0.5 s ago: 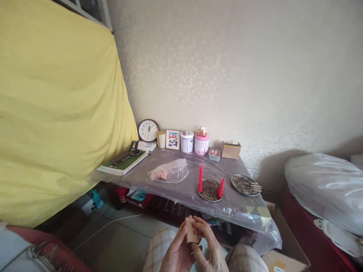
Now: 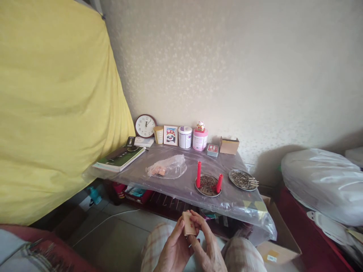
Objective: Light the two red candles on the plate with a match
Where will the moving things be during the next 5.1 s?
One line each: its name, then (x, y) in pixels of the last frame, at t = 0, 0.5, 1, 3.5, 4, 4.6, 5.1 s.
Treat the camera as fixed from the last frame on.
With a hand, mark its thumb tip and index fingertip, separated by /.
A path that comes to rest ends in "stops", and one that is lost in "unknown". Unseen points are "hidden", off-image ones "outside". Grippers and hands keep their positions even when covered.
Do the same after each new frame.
small tan matchbox: (189, 224) (188, 224) (190, 223) hidden hidden (189, 248) (189, 245)
right hand: (191, 235)/(189, 219) (190, 234)/(188, 216) (190, 229)/(191, 212) (194, 225)/(191, 236) (197, 223)/(194, 234) (195, 224)/(195, 229) (204, 218)/(209, 223)

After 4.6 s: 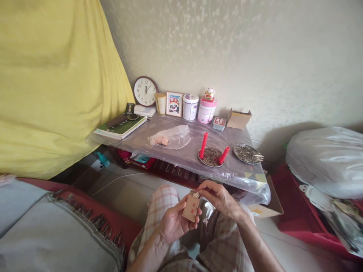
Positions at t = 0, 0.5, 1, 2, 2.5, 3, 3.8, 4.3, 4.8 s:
wooden matchstick: (197, 191) (203, 190) (202, 191) (199, 190) (200, 190) (202, 189) (205, 185) (202, 187) (202, 188)
left hand: (186, 202)/(194, 199) (187, 201)/(194, 193) stops
right hand: (199, 190)/(198, 194) (209, 186)/(212, 190) (205, 189)/(205, 193) (202, 187)/(201, 191) (204, 187)/(203, 190) (205, 187)/(204, 190) (212, 186)/(212, 186) (197, 215)/(198, 191) (194, 222)/(196, 192)

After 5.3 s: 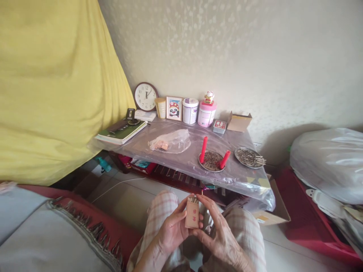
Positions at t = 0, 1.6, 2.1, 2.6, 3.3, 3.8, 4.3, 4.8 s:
small tan matchbox: (192, 214) (196, 205) (195, 207) (195, 209) (191, 201) (191, 198) (192, 195) (192, 193)
wooden matchstick: (202, 193) hidden hidden hidden (214, 190) (208, 192) (201, 194) (200, 192)
left hand: (187, 210)/(194, 198) (186, 200)/(191, 194) (193, 214)/(195, 199) (194, 219)/(196, 202) (189, 208)/(191, 194) (189, 202)/(191, 192) (191, 198)/(193, 191) (191, 196)/(192, 190)

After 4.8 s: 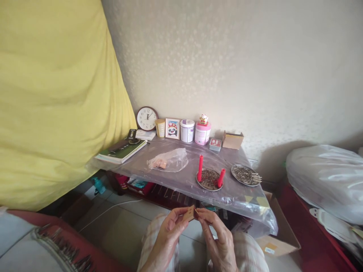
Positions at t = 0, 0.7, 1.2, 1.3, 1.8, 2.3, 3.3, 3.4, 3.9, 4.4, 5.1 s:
small tan matchbox: (189, 214) (189, 214) (190, 214) (190, 214) (189, 214) (189, 213) (190, 207) stops
wooden matchstick: (196, 212) (197, 212) (197, 212) (197, 212) (196, 212) (196, 211) (209, 196) (208, 195) (199, 202) (211, 193) (197, 204)
left hand: (187, 217)/(190, 210) (187, 216)/(190, 209) (187, 217)/(190, 211) (188, 217)/(190, 212) (188, 216)/(189, 212) (187, 214)/(189, 211) (187, 207)/(188, 205) stops
right hand: (202, 219)/(197, 218) (202, 218)/(197, 213) (202, 219)/(198, 219) (202, 219)/(198, 219) (203, 220)/(198, 217) (203, 217)/(199, 215) (212, 197)/(209, 197) (213, 198)/(211, 198) (208, 209)/(203, 212) (215, 195)/(212, 196) (205, 210)/(200, 209)

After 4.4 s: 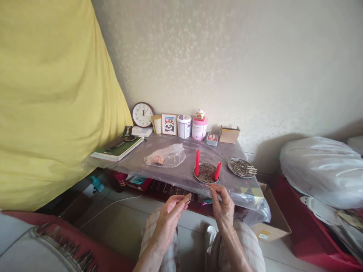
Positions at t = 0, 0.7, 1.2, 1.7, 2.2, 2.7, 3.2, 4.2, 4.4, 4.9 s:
small tan matchbox: (187, 199) (187, 197) (186, 196) (183, 199) (181, 202) (182, 206) (178, 210) stops
wooden matchstick: (208, 185) (194, 196) (206, 187) (207, 185) (209, 182) (208, 176) (206, 168) (205, 151) stops
left hand: (185, 199)/(186, 197) (186, 199)/(188, 196) (185, 198)/(187, 196) (179, 201)/(181, 199) (177, 203)/(180, 201) (177, 207)/(180, 205) (171, 211)/(176, 207) (168, 213)/(173, 209) stops
right hand: (211, 187)/(209, 188) (202, 201)/(196, 201) (208, 189)/(205, 190) unknown

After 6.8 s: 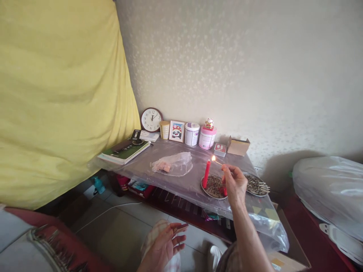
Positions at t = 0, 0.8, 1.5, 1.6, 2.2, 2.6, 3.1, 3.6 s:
wooden matchstick: (218, 162) (238, 178) (244, 180) (242, 180) (237, 180) stops
right hand: (223, 164)/(223, 169) (244, 180)/(241, 185) (250, 182)/(247, 187) (248, 182)/(246, 187) (244, 182)/(240, 186) stops

